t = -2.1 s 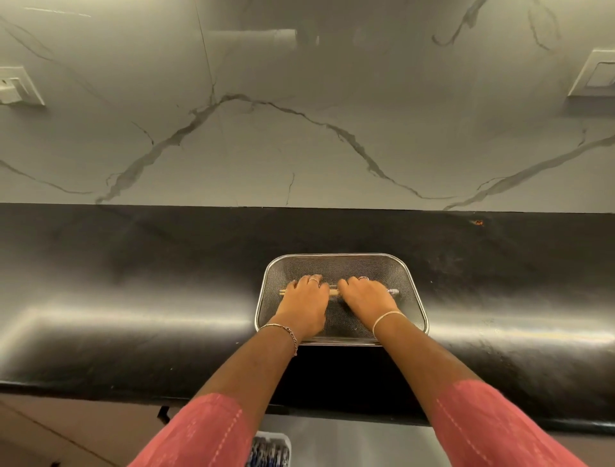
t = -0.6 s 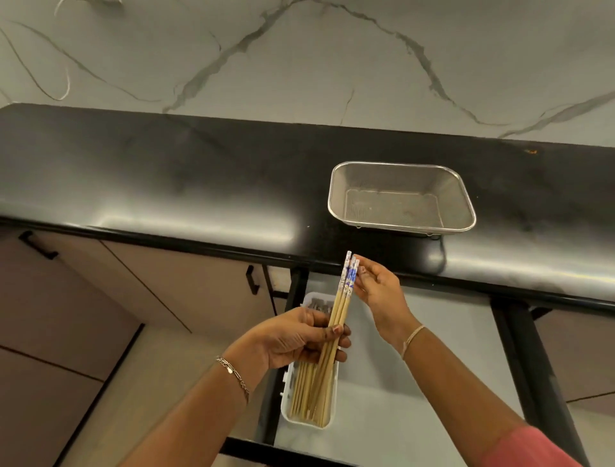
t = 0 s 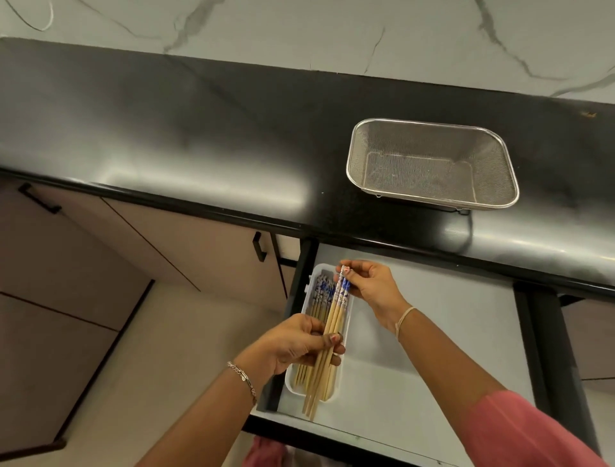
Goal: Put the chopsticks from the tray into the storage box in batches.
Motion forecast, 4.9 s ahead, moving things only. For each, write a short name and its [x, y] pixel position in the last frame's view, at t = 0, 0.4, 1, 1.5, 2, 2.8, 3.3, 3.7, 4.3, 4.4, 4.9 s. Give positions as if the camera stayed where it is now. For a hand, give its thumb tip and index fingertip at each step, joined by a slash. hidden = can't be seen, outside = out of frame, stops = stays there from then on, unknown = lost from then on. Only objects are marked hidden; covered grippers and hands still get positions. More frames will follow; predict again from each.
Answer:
left hand: [342, 339]/[342, 339] [333, 334]/[326, 336] [317, 330]/[314, 320] [324, 334]/[325, 310] [311, 363]/[324, 314] [319, 367]/[335, 316] [320, 370]/[337, 317] [314, 356]/[328, 316] [314, 362]/[331, 316] stops
right hand: [345, 271]/[339, 265] [346, 315]/[356, 292] [337, 343]/[352, 298] [338, 345]/[353, 299] [339, 348]/[352, 305] [340, 349]/[353, 306] [339, 349]/[352, 306] [340, 349]/[352, 306] [339, 350]/[351, 307] [339, 350]/[351, 307] [339, 306]/[335, 285]

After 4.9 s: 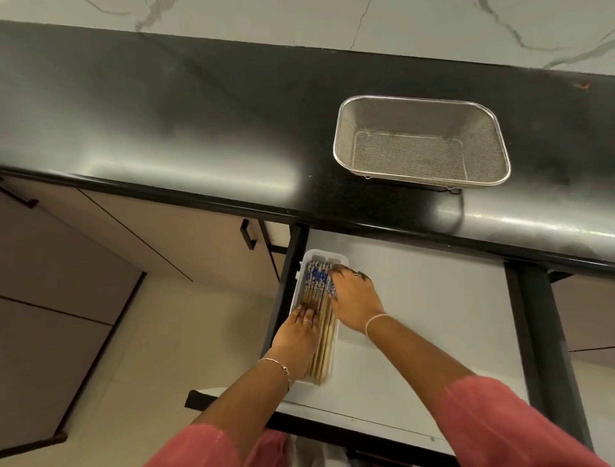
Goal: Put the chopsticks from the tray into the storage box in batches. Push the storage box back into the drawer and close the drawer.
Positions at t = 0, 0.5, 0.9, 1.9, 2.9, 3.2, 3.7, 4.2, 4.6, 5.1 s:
white plastic storage box: [316, 317] [316, 317] [316, 317] [317, 318] [315, 318] [312, 318] [314, 330] stops
kitchen drawer with black handle: [406, 339] [406, 339] [406, 339] [406, 339] [406, 339] [406, 339] [406, 339] [423, 386] [413, 371] [405, 307]
left hand: [306, 348]/[319, 304] [314, 331]/[317, 303] [311, 335]/[317, 304] [316, 348]/[328, 305] [319, 356]/[330, 304] [324, 351]/[323, 300] [316, 361]/[313, 325] outside/[332, 437] outside/[344, 446] [389, 417]/[357, 354]
right hand: [330, 292]/[326, 271] [322, 289]/[320, 262] [325, 286]/[323, 275] [327, 287]/[327, 273] [327, 292]/[333, 282] [324, 305]/[325, 294] [318, 359]/[317, 328] outside outside [427, 416]/[474, 373]

